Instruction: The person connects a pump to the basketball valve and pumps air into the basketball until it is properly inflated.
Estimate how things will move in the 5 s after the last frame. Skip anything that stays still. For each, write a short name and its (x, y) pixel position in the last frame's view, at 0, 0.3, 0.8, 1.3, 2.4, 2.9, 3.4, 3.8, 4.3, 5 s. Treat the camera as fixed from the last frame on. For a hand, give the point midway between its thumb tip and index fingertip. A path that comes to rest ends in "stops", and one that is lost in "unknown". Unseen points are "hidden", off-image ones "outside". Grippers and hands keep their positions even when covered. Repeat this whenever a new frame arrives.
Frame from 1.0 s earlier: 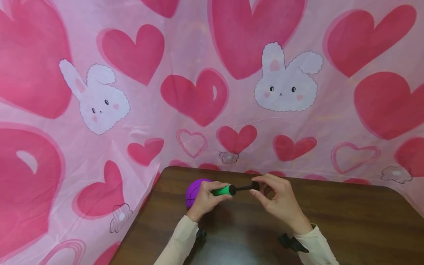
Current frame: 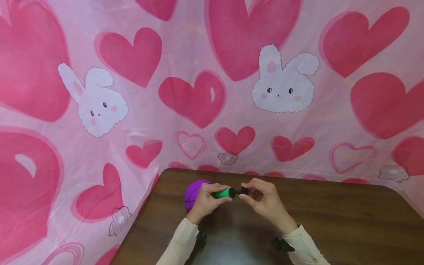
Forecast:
right hand: (240, 194) (237, 197) (238, 198) (250, 191) (237, 194) (236, 196) (237, 197) (249, 191) (258, 188) (249, 190)

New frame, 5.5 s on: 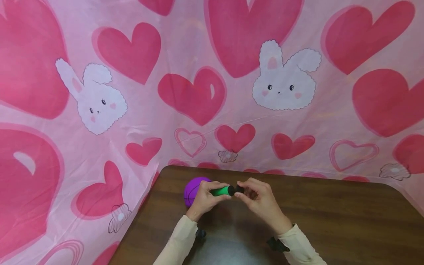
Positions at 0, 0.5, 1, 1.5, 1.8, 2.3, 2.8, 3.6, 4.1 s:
right hand: (236, 193) (235, 194) (241, 191) (255, 185) (255, 185) (250, 185) (238, 190) (233, 193) (236, 194)

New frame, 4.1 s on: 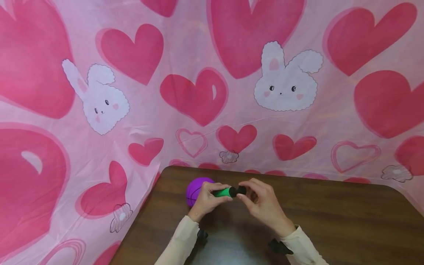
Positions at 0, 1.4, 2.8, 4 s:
right hand: (238, 194) (255, 187) (234, 197) (253, 189)

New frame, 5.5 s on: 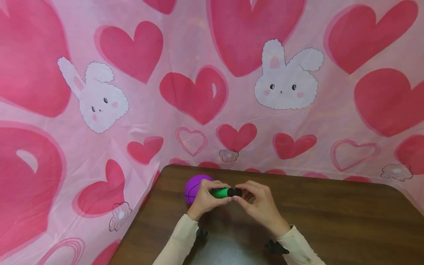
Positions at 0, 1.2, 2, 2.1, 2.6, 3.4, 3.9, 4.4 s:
right hand: (234, 196) (252, 186) (234, 195) (234, 194) (235, 194) (252, 186) (238, 191) (235, 194)

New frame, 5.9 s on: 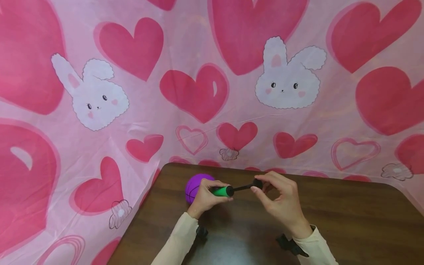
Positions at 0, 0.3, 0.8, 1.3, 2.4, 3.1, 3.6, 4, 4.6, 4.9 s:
small purple basketball: (199, 189) (199, 189) (199, 189) (199, 189) (207, 191) (207, 190) (211, 195) (218, 202) (225, 205) (222, 204)
green and black hand pump: (221, 191) (221, 191) (222, 193) (224, 192) (228, 192) (229, 189) (239, 189) (248, 193) (258, 192) (255, 193)
left hand: (232, 195) (231, 195) (233, 196) (235, 195) (210, 178) (215, 177) (220, 191) (226, 198) (232, 199) (227, 198)
right hand: (253, 186) (249, 188) (233, 195) (235, 193) (242, 188) (244, 187) (258, 185) (271, 186) (283, 187) (279, 190)

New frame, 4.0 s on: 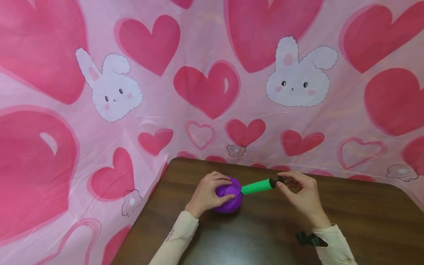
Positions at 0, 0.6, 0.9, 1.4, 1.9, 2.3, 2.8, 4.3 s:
green and black hand pump: (257, 187) (266, 187) (262, 188) (260, 191) (261, 194) (260, 194) (256, 194) (259, 197)
left hand: (234, 192) (240, 193) (235, 192) (233, 191) (234, 191) (236, 192) (237, 192) (245, 198)
right hand: (279, 181) (291, 183) (286, 186) (281, 188) (268, 188) (247, 193) (242, 196) (247, 200)

